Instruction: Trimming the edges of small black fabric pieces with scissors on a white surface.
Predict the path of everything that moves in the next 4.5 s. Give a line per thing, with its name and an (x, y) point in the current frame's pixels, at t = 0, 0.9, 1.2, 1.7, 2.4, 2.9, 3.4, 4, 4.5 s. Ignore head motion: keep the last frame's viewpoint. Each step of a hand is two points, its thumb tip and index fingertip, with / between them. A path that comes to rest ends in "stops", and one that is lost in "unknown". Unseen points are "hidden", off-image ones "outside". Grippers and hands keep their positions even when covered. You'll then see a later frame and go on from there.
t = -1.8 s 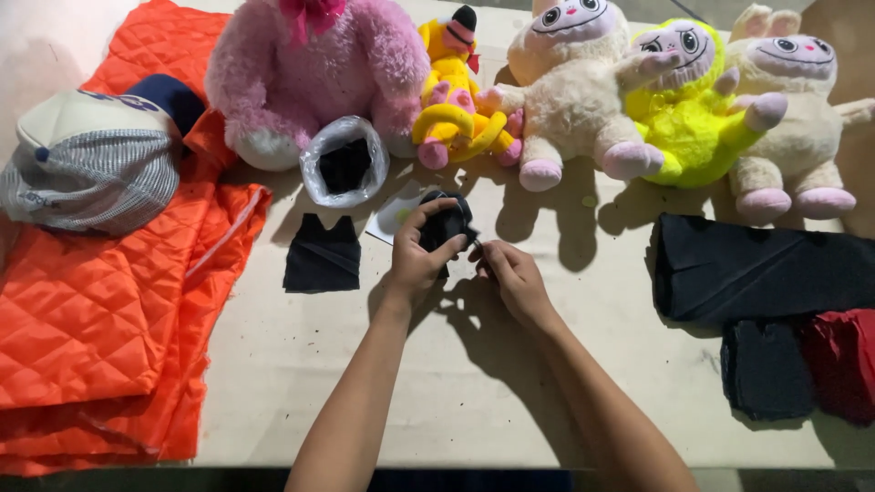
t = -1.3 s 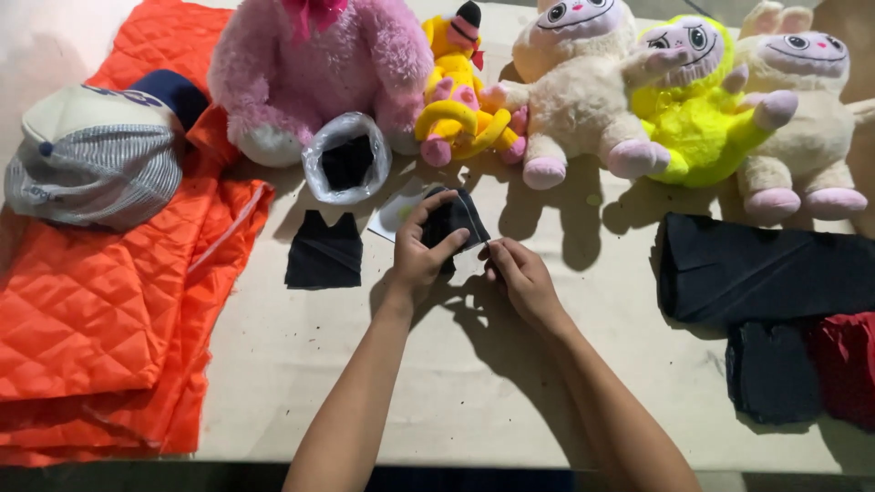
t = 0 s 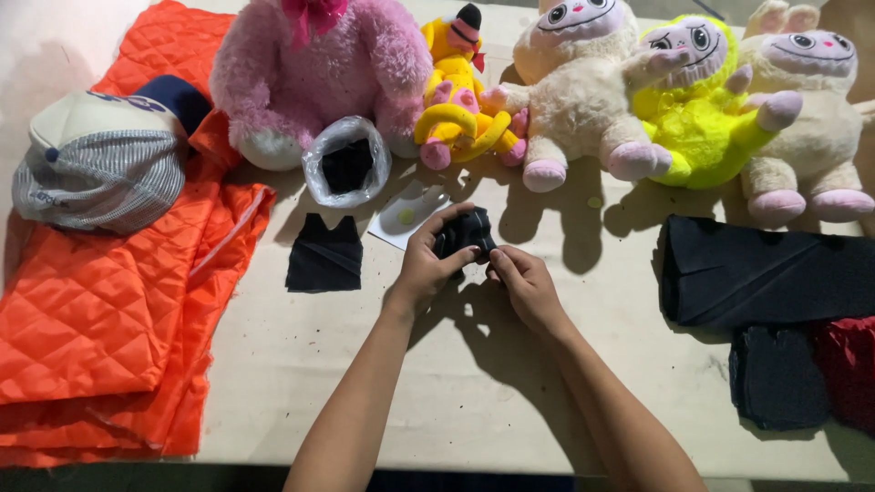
small black stitched fabric piece: (465, 234) (451, 227) (451, 223) (456, 223) (451, 222) (456, 222) stops
left hand: (479, 249)/(469, 201) (468, 239)/(448, 191) (471, 239)/(441, 187) (478, 244)/(446, 186) (478, 244)/(436, 178) (485, 250)/(441, 180) (482, 247)/(437, 179) (484, 250)/(447, 180) (486, 252)/(448, 181)

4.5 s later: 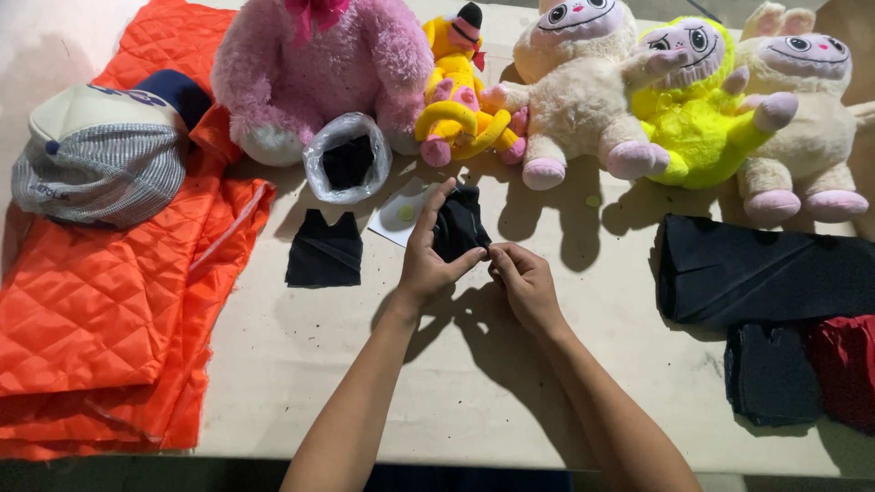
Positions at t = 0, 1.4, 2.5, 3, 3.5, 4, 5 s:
small black stitched fabric piece: (459, 224) (464, 226) (466, 226) (469, 227) (471, 232) stops
left hand: (486, 250)/(449, 178) (490, 256)/(454, 179) (494, 263)/(459, 179) (497, 267)/(463, 181) (499, 270)/(469, 183) (505, 279)/(482, 190) (501, 280)/(476, 189)

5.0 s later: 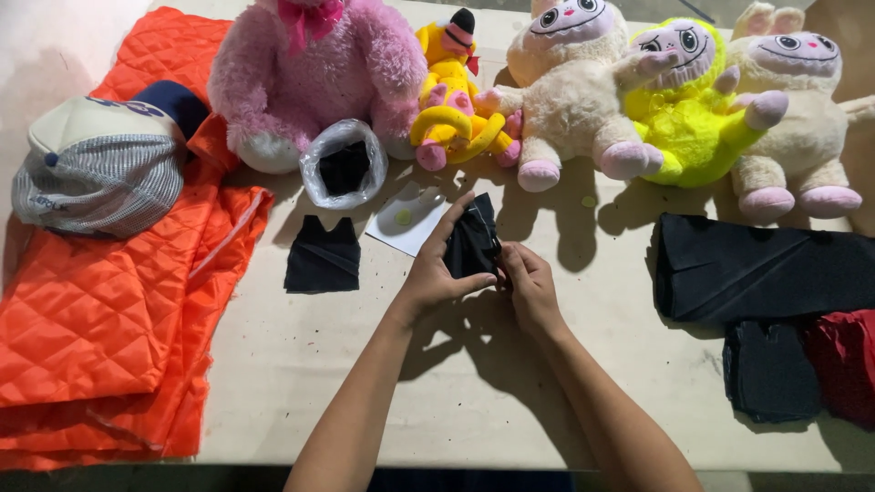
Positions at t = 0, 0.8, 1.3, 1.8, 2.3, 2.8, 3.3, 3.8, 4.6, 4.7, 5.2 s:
small black stitched fabric piece: (472, 239) (476, 245) (476, 246) (480, 249) (481, 253) (483, 258) (484, 262) (482, 262) stops
small dark thread snips: (496, 249) (500, 252) (501, 253) (504, 253) (507, 252) (509, 253) (510, 252) (507, 251) (539, 234) stops
left hand: (497, 282)/(471, 192) (501, 290)/(480, 197) (501, 292)/(481, 199) (504, 298)/(487, 202) (504, 301)/(491, 207) (505, 307)/(494, 209) (506, 312)/(498, 209) (504, 311)/(494, 208) (494, 312)/(482, 207) (501, 320)/(494, 213) (489, 286)/(478, 209)
right hand: (509, 246)/(488, 252) (510, 245)/(491, 254) (510, 245)/(491, 252) (513, 243)/(495, 251) (515, 243)/(499, 254) (518, 243)/(501, 255) (517, 244)/(500, 254) (513, 243)/(498, 255) (534, 233)/(526, 228) (526, 235)/(523, 221) (507, 251)/(514, 242)

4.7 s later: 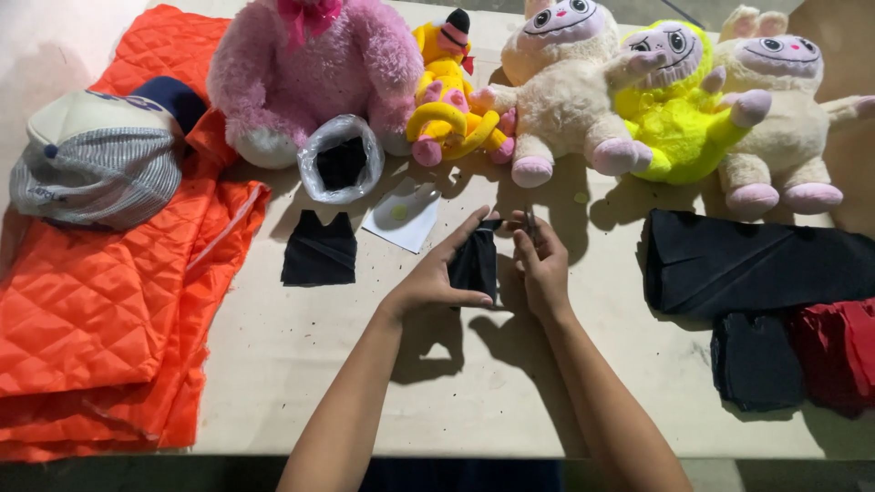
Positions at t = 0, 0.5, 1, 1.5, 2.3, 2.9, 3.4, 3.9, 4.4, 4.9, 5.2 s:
small black stitched fabric piece: (473, 261) (471, 259) (462, 260) (462, 261) (483, 232) (471, 231) (460, 241) (459, 243) (449, 235) (421, 221) (419, 212)
small dark thread snips: (530, 230) (530, 231) (500, 238) (517, 240) (532, 224) (520, 227) (498, 231) (502, 230) (498, 232) (483, 238) (452, 247)
left hand: (495, 310)/(488, 206) (484, 277)/(472, 203) (472, 278)/(479, 224) (452, 235)/(459, 208) (467, 228)/(462, 185) (439, 234)/(430, 177) (443, 214)/(452, 195) (469, 234)/(452, 189) (461, 232)/(440, 181) (435, 215)/(404, 175) (431, 219)/(400, 172)
right hand: (520, 228)/(517, 214) (502, 245)/(508, 236) (478, 249)/(476, 242) (489, 258)/(494, 254) (522, 220)/(514, 221) (505, 220)/(500, 222) (477, 232)/(478, 231) (482, 228)/(484, 229) (476, 234)/(477, 228) (476, 237)/(462, 220) (454, 256)/(438, 244)

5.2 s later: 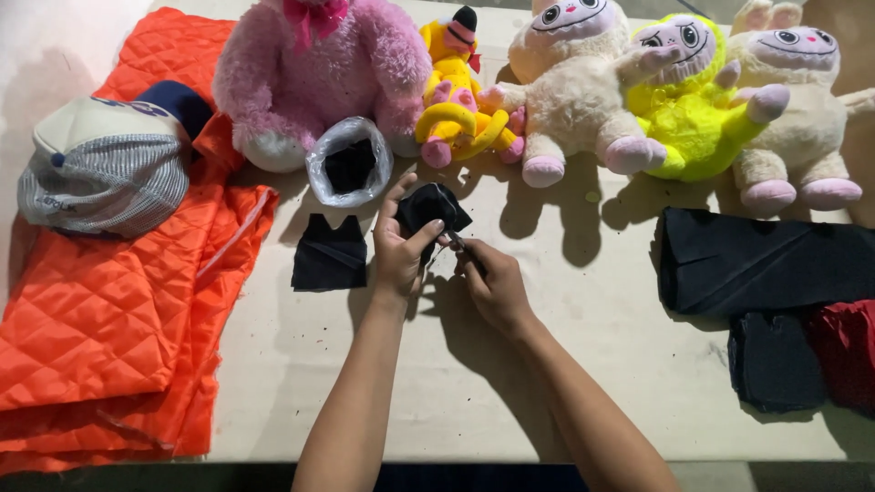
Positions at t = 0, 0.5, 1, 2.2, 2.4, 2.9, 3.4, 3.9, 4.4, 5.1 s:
small black stitched fabric piece: (431, 215) (438, 216) (439, 219) (446, 222) (445, 221) (441, 220) (438, 217) (436, 216) (444, 220) (464, 239)
small dark thread snips: (463, 249) (468, 241) (474, 244) (475, 240) (475, 241) (474, 242) (477, 241) (475, 241) (547, 228) (500, 231)
left hand: (443, 221)/(410, 174) (448, 224)/(413, 175) (456, 229)/(416, 172) (462, 230)/(416, 171) (463, 230)/(419, 172) (461, 230)/(406, 170) (464, 231)/(393, 166) (464, 231)/(387, 160) (469, 239)/(401, 162) (449, 230)/(468, 206)
right hand: (466, 258)/(450, 246) (478, 241)/(458, 248) (484, 234)/(468, 260) (482, 232)/(467, 254) (483, 231)/(466, 252) (484, 233)/(466, 253) (484, 234)/(470, 255) (485, 233)/(470, 256) (528, 221)/(525, 213) (475, 245)/(477, 241)

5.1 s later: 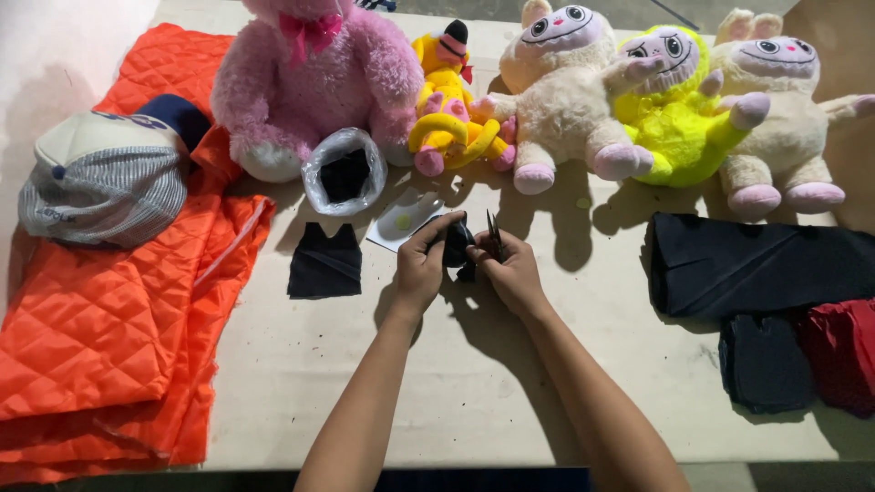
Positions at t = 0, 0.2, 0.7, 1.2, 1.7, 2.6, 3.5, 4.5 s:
small black stitched fabric piece: (458, 245) (462, 246) (460, 249) (429, 224) (428, 223) (439, 224) (445, 228) (448, 227)
small dark thread snips: (494, 236) (501, 234) (506, 234) (478, 250) (466, 264) (472, 263) stops
left hand: (443, 236)/(461, 212) (461, 241)/(462, 210) (444, 232)/(459, 211) (444, 225)/(419, 183) (439, 230)/(412, 180) (454, 240)/(418, 178) (460, 242)/(430, 182) (466, 244)/(428, 181)
right hand: (469, 251)/(471, 247) (472, 247)/(475, 242) (480, 248)/(481, 241) (479, 258)/(460, 249) (479, 249)/(459, 279) (480, 244)/(466, 279) (480, 249)/(462, 274) (486, 246)/(467, 270)

